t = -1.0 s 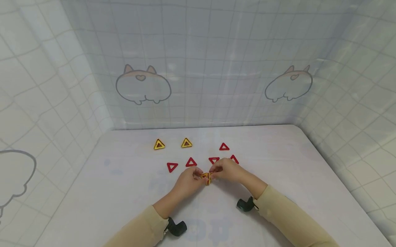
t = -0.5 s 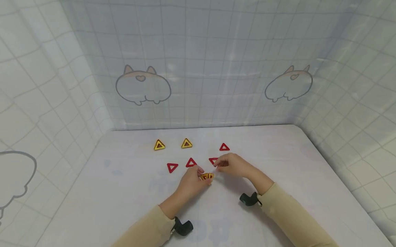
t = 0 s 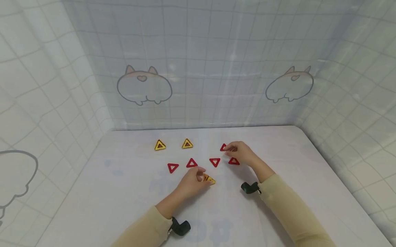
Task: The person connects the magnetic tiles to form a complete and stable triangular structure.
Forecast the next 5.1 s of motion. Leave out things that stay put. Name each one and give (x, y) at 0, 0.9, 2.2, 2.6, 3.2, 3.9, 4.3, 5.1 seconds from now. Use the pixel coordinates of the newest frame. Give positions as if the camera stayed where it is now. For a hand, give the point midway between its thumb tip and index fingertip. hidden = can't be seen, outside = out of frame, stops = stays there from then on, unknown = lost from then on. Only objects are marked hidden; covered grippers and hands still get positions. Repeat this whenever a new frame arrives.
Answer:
red triangular magnetic tile: (224, 148) (225, 147) (226, 166) (222, 176) (219, 183) (216, 183) (215, 182) (211, 183)
right hand: (220, 153) (219, 148) (220, 167) (217, 178) (212, 185) (211, 185) (209, 185) (205, 185)

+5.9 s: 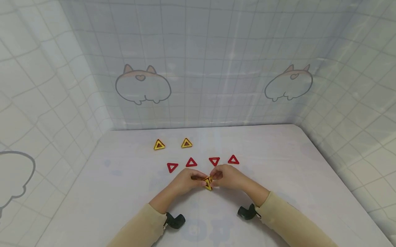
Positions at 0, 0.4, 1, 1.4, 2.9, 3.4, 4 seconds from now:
yellow and red magnetic tile pyramid: (209, 183) (207, 183) (207, 182) (213, 165) (214, 141) stops
left hand: (202, 183) (197, 182) (178, 172) (166, 167) (165, 172) (166, 173) (167, 176)
right hand: (205, 183) (202, 182) (201, 180) (208, 163) (209, 139) (215, 144) (224, 158)

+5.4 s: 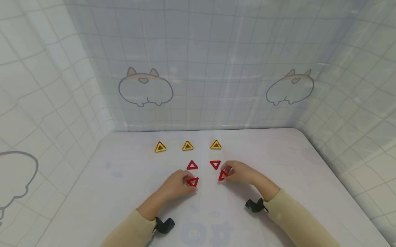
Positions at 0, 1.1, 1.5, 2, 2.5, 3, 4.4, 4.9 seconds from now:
red triangular magnetic tile: (193, 182) (201, 182) (202, 182) (203, 183) (203, 183) stops
red triangular magnetic tile: (192, 165) (192, 165) (192, 165) (192, 165) (192, 165) (192, 165) (194, 182) (196, 182)
red triangular magnetic tile: (223, 176) (213, 182) (212, 183) (210, 184) (210, 183) (210, 184) (209, 181) (210, 181)
left hand: (190, 187) (198, 186) (197, 187) (198, 187) (198, 186) (187, 168) (190, 184) (192, 184)
right hand: (218, 177) (207, 185) stops

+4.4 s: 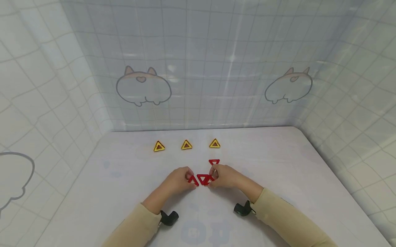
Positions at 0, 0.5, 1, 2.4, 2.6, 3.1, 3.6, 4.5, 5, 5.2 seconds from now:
red triangular magnetic tile: (193, 181) (195, 181) (195, 178) (198, 176) (198, 176) (199, 175) (199, 175) hidden hidden hidden
red triangular magnetic tile: (214, 162) (214, 162) (214, 162) (214, 162) (214, 162) (213, 163) (214, 163) (215, 167) (216, 172) (214, 175)
left hand: (189, 183) (191, 183) (191, 180) (195, 176) stops
right hand: (204, 184) (204, 183) (203, 182) (199, 174) (201, 172) (208, 165) (207, 166) (209, 170) (210, 174) (209, 178)

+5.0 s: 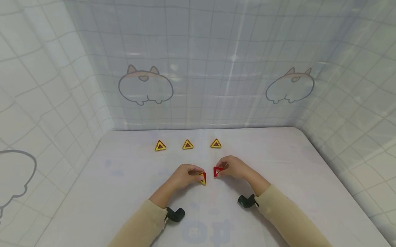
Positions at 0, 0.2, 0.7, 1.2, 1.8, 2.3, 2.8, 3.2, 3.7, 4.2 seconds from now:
red triangular magnetic tile: (204, 177) (204, 177) (204, 178) (204, 177) (202, 178) (202, 178) (203, 178) (202, 179) (202, 179) (212, 170)
red triangular magnetic tile: (218, 171) (216, 174) (212, 177) (209, 177) (205, 178) (205, 178) (205, 178) (204, 178) (203, 179) (214, 170)
red triangular magnetic tile: (202, 179) (202, 179) (202, 180) (202, 180) (202, 180) (202, 180) (202, 180) (201, 180) (201, 181) (212, 171)
left hand: (198, 177) (198, 176) (197, 177) (197, 177) (196, 177) (196, 177) (196, 178) (193, 178) (184, 177) (170, 173)
right hand: (212, 174) (210, 177) (205, 180) (204, 179) (200, 178) (200, 178) (199, 178) (198, 176) (196, 177) (209, 168)

